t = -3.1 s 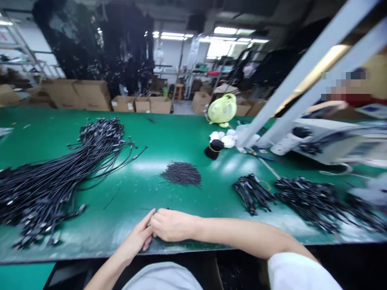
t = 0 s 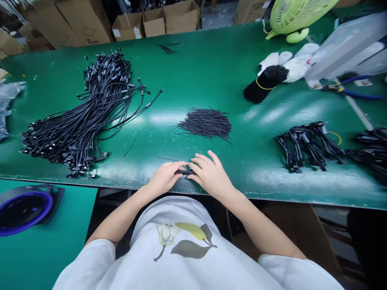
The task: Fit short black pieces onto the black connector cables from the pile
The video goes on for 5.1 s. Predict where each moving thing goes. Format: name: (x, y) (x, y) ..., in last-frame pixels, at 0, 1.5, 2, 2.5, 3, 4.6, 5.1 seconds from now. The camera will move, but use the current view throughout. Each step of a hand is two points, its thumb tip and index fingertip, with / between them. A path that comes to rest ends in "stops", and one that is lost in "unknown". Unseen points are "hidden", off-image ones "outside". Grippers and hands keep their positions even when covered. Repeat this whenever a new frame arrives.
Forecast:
black connector cable: hidden hidden hidden hidden hidden (110, 93) (76, 36)
left hand: (182, 175)/(189, 166) (142, 163)/(146, 160) (81, 118)/(72, 114) (80, 110)/(78, 113) (108, 95)/(100, 96) (94, 97)/(103, 94) (104, 116)/(122, 117)

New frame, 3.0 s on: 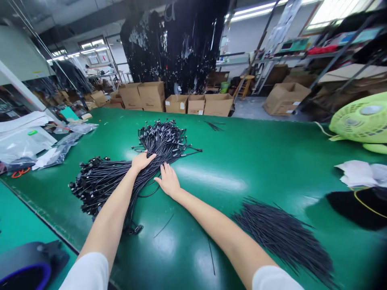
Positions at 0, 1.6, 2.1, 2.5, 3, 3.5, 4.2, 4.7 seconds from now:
black connector cable: hidden (165, 163) (197, 162) (208, 216) outside (191, 257) outside outside
left hand: (156, 154)/(147, 151) (150, 165)/(159, 162) (188, 251)/(199, 239) (99, 249)/(116, 246) outside (117, 258)/(134, 239) outside outside
right hand: (154, 178)/(161, 165) (179, 165)/(178, 168) (219, 82)/(200, 93) unknown

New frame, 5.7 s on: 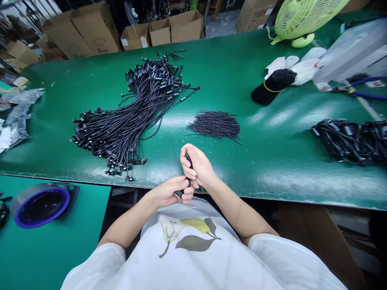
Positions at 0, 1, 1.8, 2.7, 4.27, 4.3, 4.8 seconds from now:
black connector cable: (186, 173) (183, 167) (183, 164) (185, 158) (171, 167) (171, 167) (170, 158)
left hand: (191, 182)/(193, 188) (182, 171)/(183, 178) (182, 168)/(180, 172) (182, 166)/(186, 160) (164, 150)/(181, 159) (162, 149)/(178, 158) (179, 162)/(183, 155)
right hand: (188, 144)/(184, 154) (233, 131)/(231, 131) (219, 150)/(221, 149) (186, 171)/(182, 170) (178, 166)/(177, 169) (177, 168)/(176, 171) (178, 161)/(176, 167)

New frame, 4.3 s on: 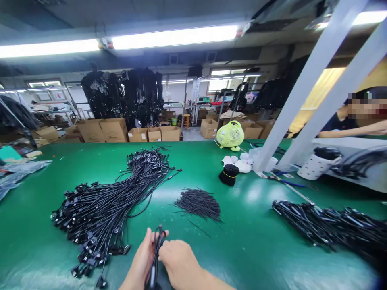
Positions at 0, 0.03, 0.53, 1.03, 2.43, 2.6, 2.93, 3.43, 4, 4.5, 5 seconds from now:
black connector cable: (157, 254) (156, 254) (156, 240) (176, 246) hidden hidden hidden hidden hidden hidden hidden
black connector cable: hidden hidden hidden hidden hidden hidden hidden hidden (116, 197) (139, 212) (149, 236)
left hand: (152, 228)/(167, 243) (149, 227)/(165, 240) (166, 246)/(170, 237) (172, 250)/(178, 267) (143, 236)/(143, 224) (137, 215)/(136, 203) (113, 194)/(112, 193) (122, 181)/(124, 182) (73, 241)/(76, 252) (107, 229)/(115, 229) (123, 241)/(132, 256)
right hand: (164, 253)/(163, 258) (163, 257)/(162, 262) (165, 245)/(163, 254) (172, 239)/(171, 222) unknown

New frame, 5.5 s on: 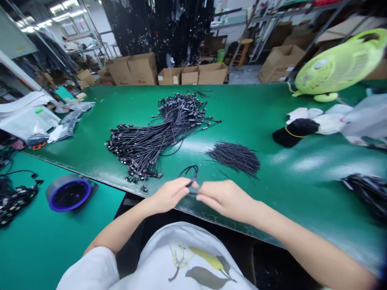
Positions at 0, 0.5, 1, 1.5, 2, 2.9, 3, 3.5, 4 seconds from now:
black connector cable: (190, 178) (192, 181) (194, 189) (196, 196) (202, 198) (207, 200) (209, 201) (203, 195) (199, 180)
left hand: (187, 185)/(191, 185) (184, 177)/(188, 190) (196, 198)/(202, 198) (201, 201)/(204, 210) (207, 207)/(207, 215) (210, 202)/(209, 213) (212, 201)/(208, 212) (203, 197)/(201, 205) (200, 185)/(201, 191)
right hand: (198, 196)/(203, 200) (196, 167)/(192, 171) (189, 181)/(186, 189) (189, 179)/(188, 184) (201, 178)/(198, 188) (207, 172)/(206, 175) (212, 170)/(208, 175) (228, 174)/(222, 174) (259, 169)/(257, 168)

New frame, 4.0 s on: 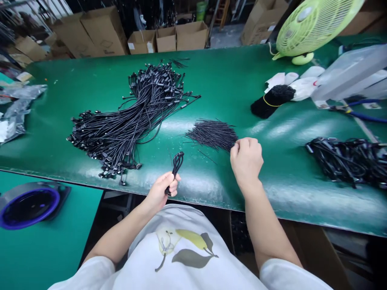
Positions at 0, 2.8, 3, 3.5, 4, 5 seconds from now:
black connector cable: (175, 168) (171, 173) (155, 184) (161, 173) (180, 190) (199, 182)
left hand: (176, 174)/(178, 179) (175, 189)/(179, 191) (154, 172)/(163, 173) (165, 181)/(168, 166) (174, 198)/(181, 189) (193, 194)/(193, 186)

